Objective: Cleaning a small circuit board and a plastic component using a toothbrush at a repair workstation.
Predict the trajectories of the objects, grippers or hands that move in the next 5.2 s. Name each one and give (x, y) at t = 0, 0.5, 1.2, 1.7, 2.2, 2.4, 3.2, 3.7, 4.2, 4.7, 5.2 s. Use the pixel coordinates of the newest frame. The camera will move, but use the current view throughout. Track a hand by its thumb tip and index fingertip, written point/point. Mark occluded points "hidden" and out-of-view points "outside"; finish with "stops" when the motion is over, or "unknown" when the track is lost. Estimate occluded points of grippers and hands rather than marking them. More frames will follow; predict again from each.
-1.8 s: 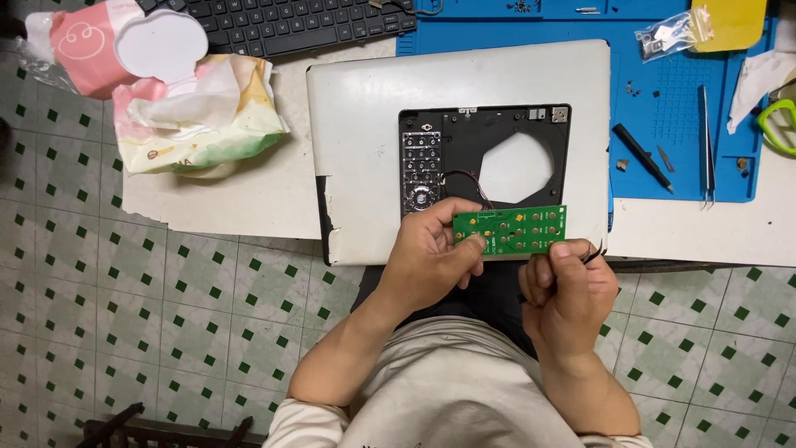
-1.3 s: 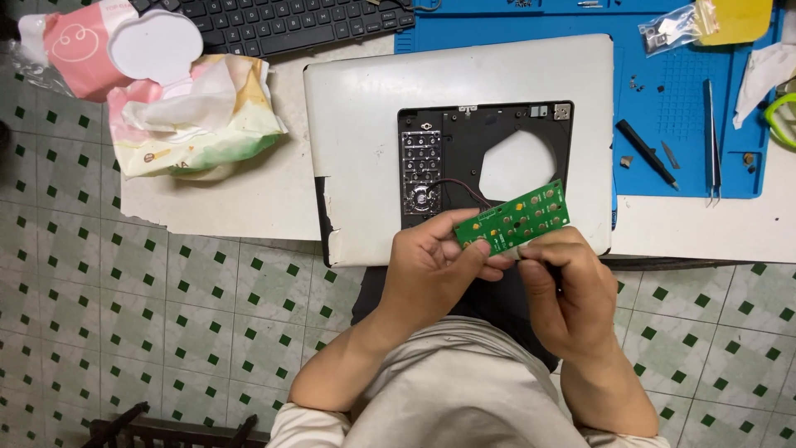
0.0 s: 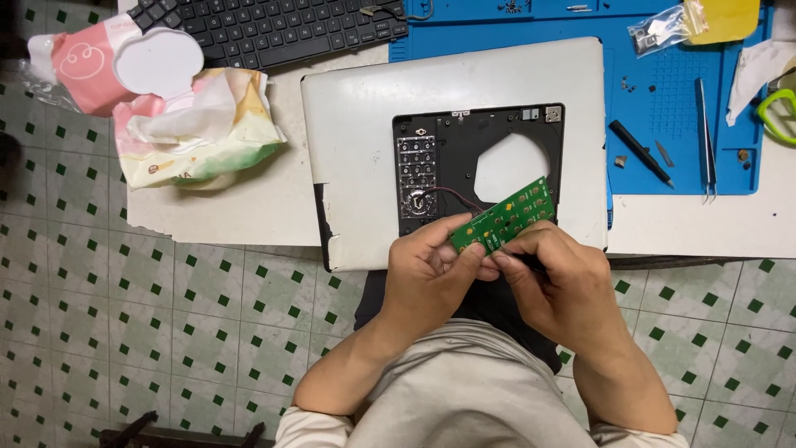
green circuit board with wires: (502, 218) (500, 217) (499, 212) (501, 212) (503, 210) (501, 210) (498, 208) (502, 216) (503, 239) stops
black curved-tip tweezers: (530, 263) (528, 261) (527, 257) (526, 257) (527, 258) (524, 257) (521, 253) (528, 266) (526, 295) (528, 300) (529, 290)
left hand: (477, 249)/(477, 217) (475, 248)/(475, 217) (475, 245)/(474, 215) (475, 244)/(475, 214) (476, 243)/(472, 213) (475, 244)/(472, 214) (474, 239)/(472, 208) (479, 249)/(477, 219) (477, 271)/(480, 241) stops
right hand: (500, 253)/(505, 257) (501, 251)/(504, 253) (496, 246)/(503, 248) (499, 247)/(503, 247) (500, 247)/(503, 247) (496, 246)/(503, 245) (494, 236)/(500, 241) (500, 248)/(503, 253) (501, 283)/(500, 285) (499, 285)/(501, 285) (502, 273)/(504, 278)

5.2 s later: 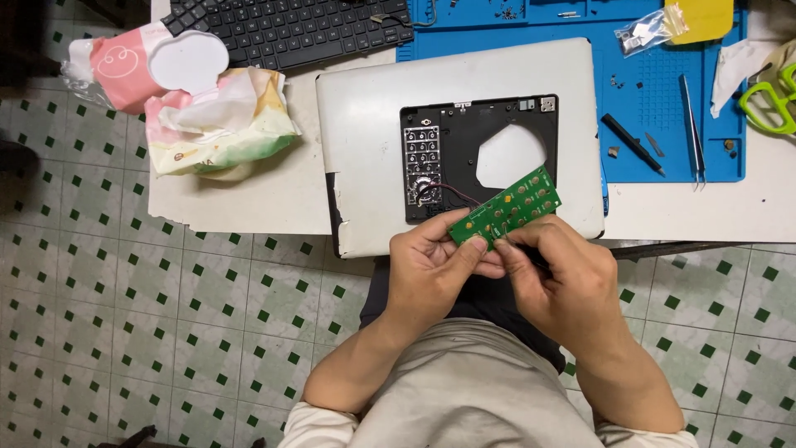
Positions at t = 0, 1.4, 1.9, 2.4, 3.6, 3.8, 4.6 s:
green circuit board with wires: (505, 209) (511, 202) (505, 200) (501, 197) stops
black curved-tip tweezers: (530, 253) (534, 244) (523, 240) (522, 238) (529, 230) (527, 230) (535, 228)
left hand: (482, 241)/(481, 212) (484, 231)/(487, 206) (478, 229)/(481, 204) (476, 226)/(478, 201) (479, 219)/(482, 195) stops
right hand: (504, 238)/(506, 243) (506, 232)/(506, 232) (496, 227)/(496, 230) (497, 227)/(498, 228) (504, 219)/(505, 222) (500, 221)/(501, 224) (504, 219)/(512, 222)

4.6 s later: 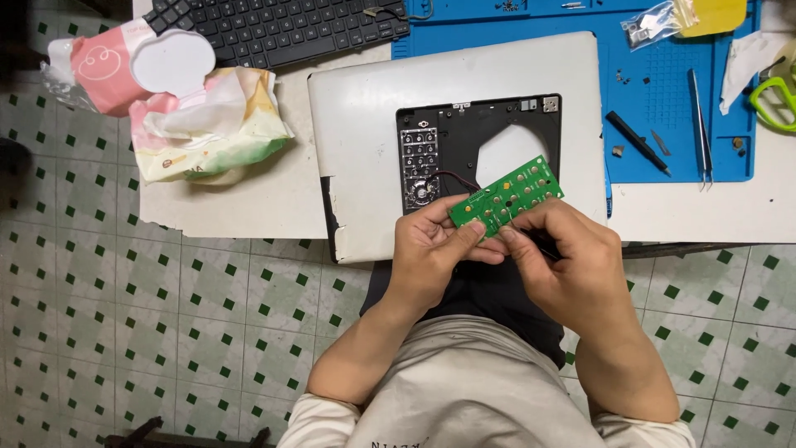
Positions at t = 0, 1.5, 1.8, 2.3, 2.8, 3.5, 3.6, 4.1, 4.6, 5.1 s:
green circuit board with wires: (506, 198) (506, 195) (503, 195) (503, 186) (502, 163) (500, 172) (503, 174) (514, 73) (501, 60) (491, 31)
black curved-tip tweezers: (539, 238) (537, 232) (520, 232) (640, 155) (616, 146) (632, 142) (614, 165) (623, 67) (588, 45) (562, 29)
left hand: (481, 225)/(483, 199) (479, 223)/(480, 198) (480, 224)/(479, 197) (481, 209)/(483, 187) (480, 184)/(485, 163) (476, 184)/(479, 164) (482, 181)/(486, 166) (513, 70)/(496, 70) (506, 54)/(463, 57) (491, 25)/(455, 35)
right hand: (506, 228)/(515, 232) (497, 227)/(510, 211) (500, 215)/(493, 209) (611, 134)/(627, 151) (615, 144)/(620, 110) (629, 146)/(618, 131) (562, 183)/(584, 128) (600, 92)/(610, 55) (570, 49)/(579, 54) (548, 32)/(550, 15)

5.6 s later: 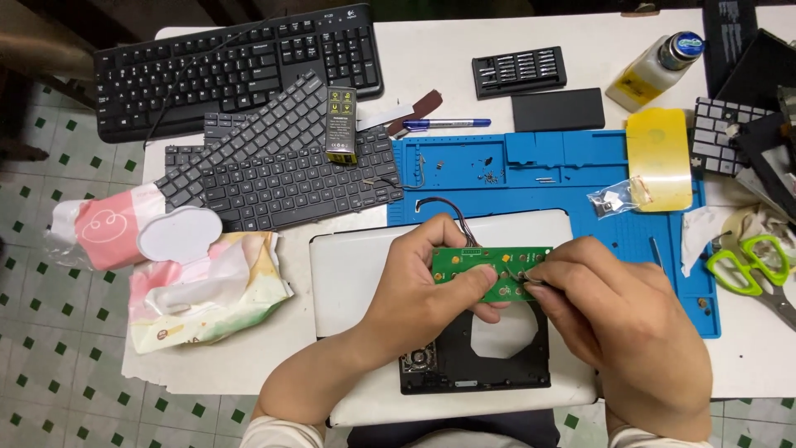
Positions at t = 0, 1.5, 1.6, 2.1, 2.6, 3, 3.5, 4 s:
black curved-tip tweezers: (545, 285) (540, 271) (539, 268) (541, 269) (544, 262) (543, 267) (543, 261) (558, 262)
right hand: (535, 283)/(540, 277) (534, 274)/(539, 267) (533, 272)/(539, 266) (536, 273)/(540, 268) (535, 266)/(542, 260) (534, 273)/(539, 264) (534, 264)/(536, 255) (513, 264)/(531, 243)

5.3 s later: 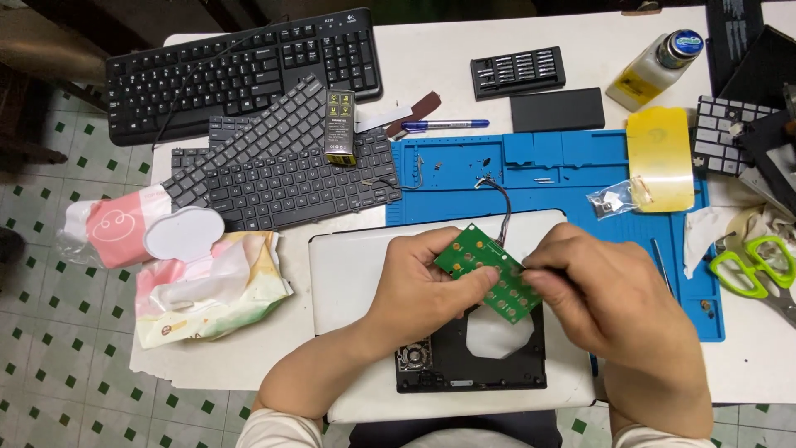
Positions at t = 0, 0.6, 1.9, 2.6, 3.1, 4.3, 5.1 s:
green circuit board with wires: (490, 274) (481, 273) (481, 272) (484, 275) (480, 272) (472, 256) (498, 285)
black curved-tip tweezers: (545, 270) (528, 265) (534, 259) (533, 263) (530, 259) (519, 252) (669, 188)
left hand: (496, 270)/(483, 276) (489, 270)/(474, 281) (488, 265)/(474, 280) (492, 267)/(480, 281) (487, 264)/(481, 276) (479, 264)/(484, 268) (505, 280)/(494, 289)
right hand: (532, 277)/(534, 268) (506, 266)/(511, 258) (510, 259)/(512, 254) (506, 265)/(511, 264) (501, 260)/(506, 259) (498, 240)/(496, 245) (635, 169)/(658, 187)

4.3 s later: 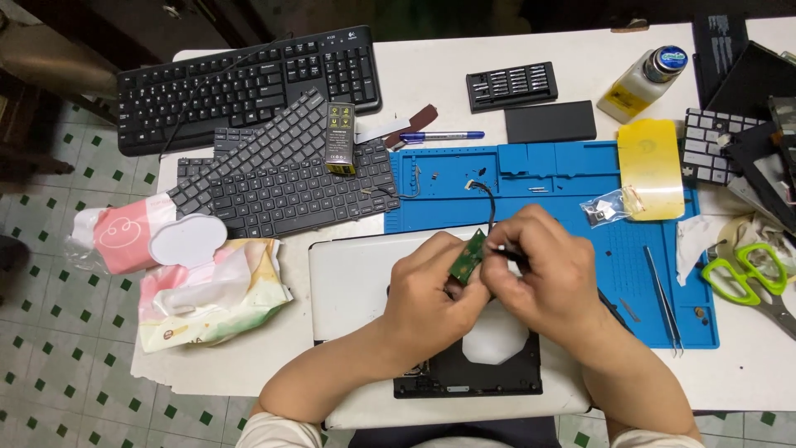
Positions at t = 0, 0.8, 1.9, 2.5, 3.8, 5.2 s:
green circuit board with wires: (468, 259) (492, 287) (488, 293) (484, 288) (481, 283) (492, 282)
black curved-tip tweezers: (512, 255) (657, 193) (516, 270) (512, 265) (509, 263) (567, 252)
left hand: (474, 267)/(479, 271) (499, 282)/(488, 291) (494, 284)/(478, 298) (491, 279)/(476, 291) (489, 275)/(480, 284) (499, 278)/(500, 277)
right hand: (492, 243)/(490, 248) (624, 175)/(647, 193) (496, 277)/(504, 269) (489, 268)/(499, 262) (487, 267)/(491, 256) (528, 244)/(542, 239)

